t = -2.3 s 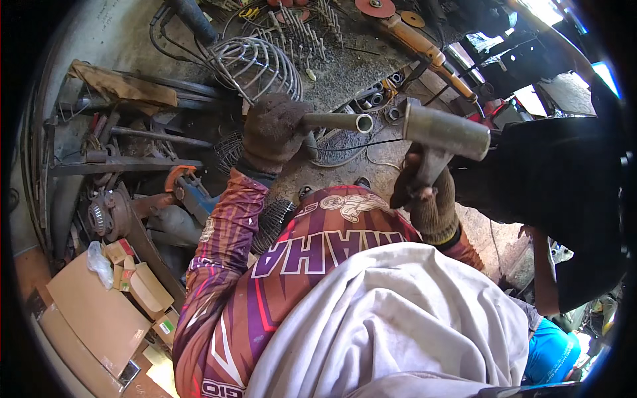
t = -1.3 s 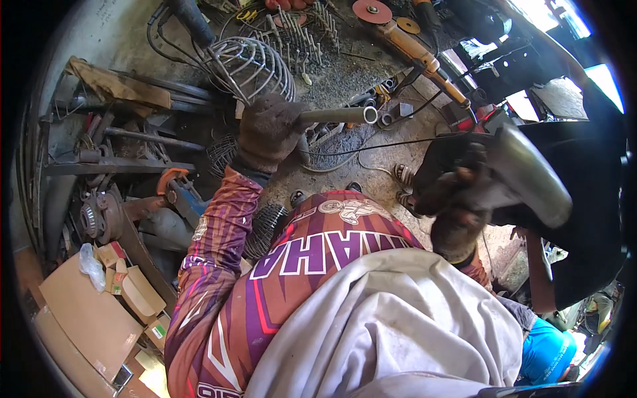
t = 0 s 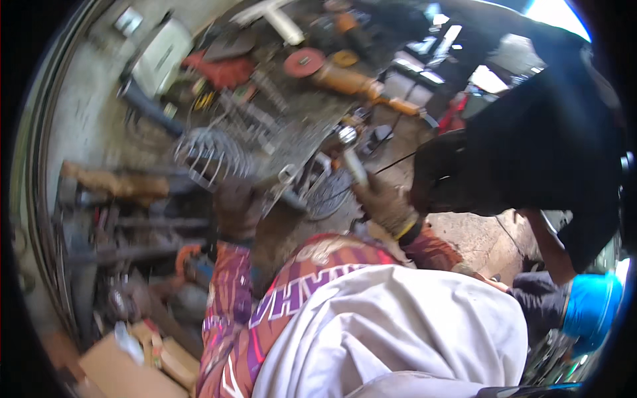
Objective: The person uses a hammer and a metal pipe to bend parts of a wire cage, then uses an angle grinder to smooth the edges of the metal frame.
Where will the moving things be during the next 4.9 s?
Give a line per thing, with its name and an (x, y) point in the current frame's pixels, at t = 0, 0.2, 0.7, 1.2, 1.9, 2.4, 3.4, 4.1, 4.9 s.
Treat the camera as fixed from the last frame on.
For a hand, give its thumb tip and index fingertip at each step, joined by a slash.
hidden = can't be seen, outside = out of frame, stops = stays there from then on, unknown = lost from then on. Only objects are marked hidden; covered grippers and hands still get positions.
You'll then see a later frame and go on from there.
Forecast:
steel hammer with cylindrical head: (351, 159) (334, 159) (319, 131) (316, 124) stops
short metal pipe: (269, 182) (256, 186) (269, 186) (278, 186) (273, 189) (279, 188) (323, 168) (299, 184) (266, 189)
left hand: (261, 189)/(255, 186) (262, 187)/(252, 192) (269, 190)/(258, 189) (269, 187)/(260, 179) (271, 193)/(264, 183) (210, 161)/(214, 160) (161, 175)/(179, 158) (225, 160)/(229, 160) (239, 176)/(202, 168)
right hand: (353, 187)/(354, 181) (341, 187)/(345, 167) (329, 158)/(335, 136) (332, 141)/(325, 119) (286, 211)/(271, 168) (293, 193)/(286, 170) (375, 173)/(370, 157) (333, 186)/(327, 164) (278, 182)/(259, 159)

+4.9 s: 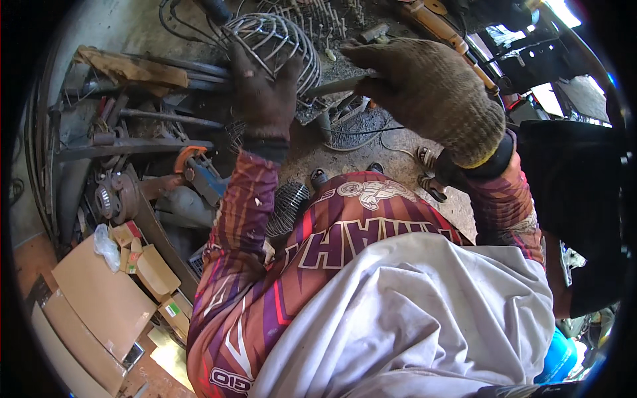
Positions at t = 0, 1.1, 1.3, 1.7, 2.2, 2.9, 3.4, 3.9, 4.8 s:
steel hammer with cylindrical head: (378, 37) (390, 46) (423, 40) (432, 97) (443, 83) (461, 46) (397, 39) (402, 53) (402, 53)
short metal pipe: (343, 86) (313, 80) (331, 83) (336, 81) (334, 69) (336, 75) (335, 74) (359, 70) (379, 107)
curved wire cage: (273, 52) (269, 43) (269, 43) (269, 43) (269, 43) (269, 43) (269, 43) (269, 43) (261, 60)
left hand: (301, 65)/(254, 44) (329, 86)/(323, 74) (337, 91)/(331, 73) (340, 91)/(330, 75) (336, 89)/(327, 73) (335, 90)/(326, 74) (340, 89)/(329, 77) (292, 63)/(274, 44) (180, 76)/(208, 52)
right hand: (362, 82)/(348, 49) (393, 65)/(401, 57) (418, 82)/(413, 64) (442, 155)/(430, 107) (462, 152)/(453, 106) (462, 96)/(451, 84) (400, 58)/(400, 40) (331, 69)/(319, 64) (364, 96)/(344, 74)

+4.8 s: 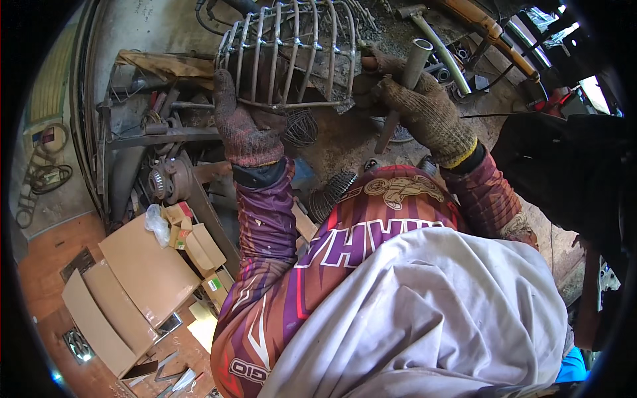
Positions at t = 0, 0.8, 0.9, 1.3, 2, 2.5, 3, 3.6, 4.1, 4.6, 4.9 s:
short metal pipe: (402, 95) (368, 106) (355, 101) (371, 56) (387, 11) (401, 37) (423, 17) outside outside hidden outside
curved wire cage: (291, 57) (290, 72) (288, 82) (301, 194) (276, 159) (265, 111) (304, 51) (327, 40) (327, 39) (336, 31) (331, 41)
left hand: (213, 78)/(236, 55) (261, 131)/(270, 105) (292, 151)/(290, 130) (293, 159)/(283, 132) (245, 155)/(248, 156) (227, 100)/(226, 97) (308, 27)/(302, 24) (337, 6)/(324, 8) (335, 11)/(327, 9) (362, 7)/outside (367, 21)/(348, 6)
right hand: (383, 85)/(365, 64) (329, 106)/(322, 84) (324, 114)/(318, 93) (303, 180)/(295, 169) outside (455, 7)/(454, 1) outside unknown

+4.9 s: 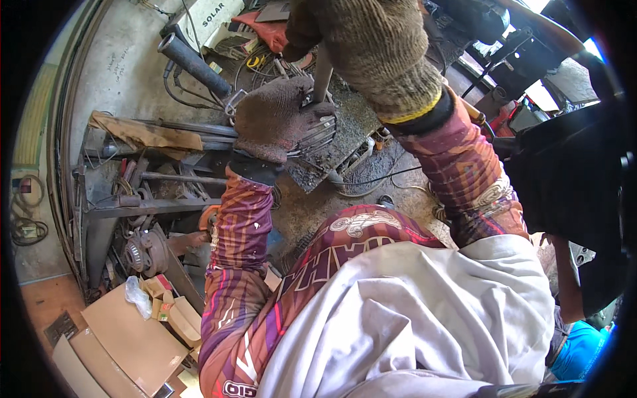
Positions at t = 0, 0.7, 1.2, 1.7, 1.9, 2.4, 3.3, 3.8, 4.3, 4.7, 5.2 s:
steel hammer with cylindrical head: (385, 107) (385, 107) (385, 107) (385, 107) (385, 107) (385, 107) (385, 107) (385, 107) (385, 107) (379, 98) (411, 84)
short metal pipe: (323, 68) (329, 63) (320, 71) (311, 66) (312, 64) (393, 50) (340, 103) stops
curved wire cage: (297, 124) (289, 122) (296, 127) (300, 130) (298, 128) (286, 117) (272, 128) (267, 149) (275, 179) (259, 200) (255, 205)
left hand: (330, 108)/(313, 93) (301, 118)/(293, 88) (310, 113)/(299, 93) (326, 120)/(306, 100) (329, 118)/(307, 98) (297, 107)/(279, 85) (259, 105)/(253, 99) (235, 112)/(234, 108) (239, 171)/(238, 168) (231, 187)/(229, 180) (219, 195)/(231, 188)
right hand: outside (343, 30)/outside (303, 17)/outside (300, 15)/outside (301, 12)/outside outside (364, 63)/(378, 63) (304, 132)/(302, 115) (303, 158)/(294, 158) (373, 106)/(385, 88) (384, 80)/(386, 85)

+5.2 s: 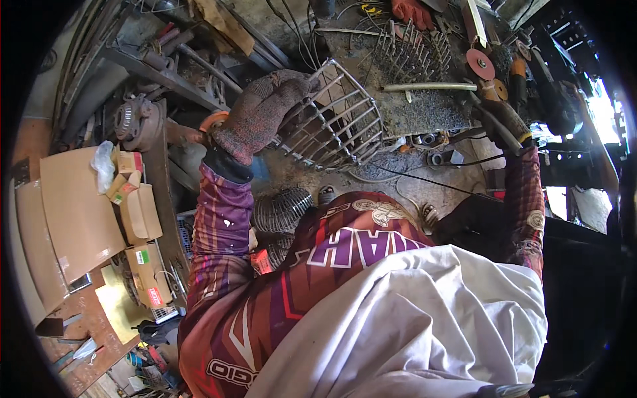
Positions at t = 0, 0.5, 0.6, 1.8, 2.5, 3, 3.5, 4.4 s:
steel hammer with cylindrical head: (493, 119) (488, 109) (487, 111) (440, 129) (441, 168) (414, 152) (417, 186) (459, 209)
curved wire cage: (326, 117) (334, 125) (336, 127) (391, 163) (350, 129) (362, 124) (374, 155) (403, 152)
left hand: (299, 84)/(311, 88) (305, 91)/(309, 92) (311, 94)/(315, 94) (383, 162)/(382, 150) (338, 130)/(321, 120) (353, 128)/(333, 116) (360, 155)/(349, 140) (378, 110)/(366, 120)
right hand: (475, 101)/(471, 105) (481, 108)/(481, 101) (478, 113)/(487, 99) (409, 148)/(413, 127) (406, 176)/(424, 162) (397, 170)/(412, 151) (389, 193)/(410, 177) (438, 214)/(454, 184)

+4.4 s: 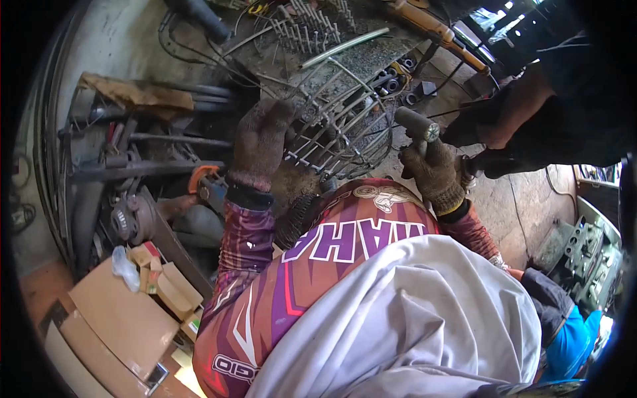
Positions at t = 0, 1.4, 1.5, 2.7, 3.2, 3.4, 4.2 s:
steel hammer with cylindrical head: (420, 136) (413, 97) (402, 99) (366, 141) (389, 139) (378, 124) (370, 120)
curved wire cage: (336, 121) (346, 134) (346, 134) (295, 149) (277, 149) (275, 150) (298, 140)
left hand: (289, 105)/(292, 117) (312, 146)/(302, 143) (312, 146)/(302, 144) (324, 154)/(308, 153) (319, 158)/(304, 157) (310, 159)/(293, 160) (280, 155)/(266, 161)
right hand: (406, 152)/(404, 117) (400, 114)/(395, 81) (395, 115)/(388, 83) (365, 159)/(358, 127) (363, 159)/(357, 127) (366, 147)/(353, 114) (367, 139)/(351, 111)

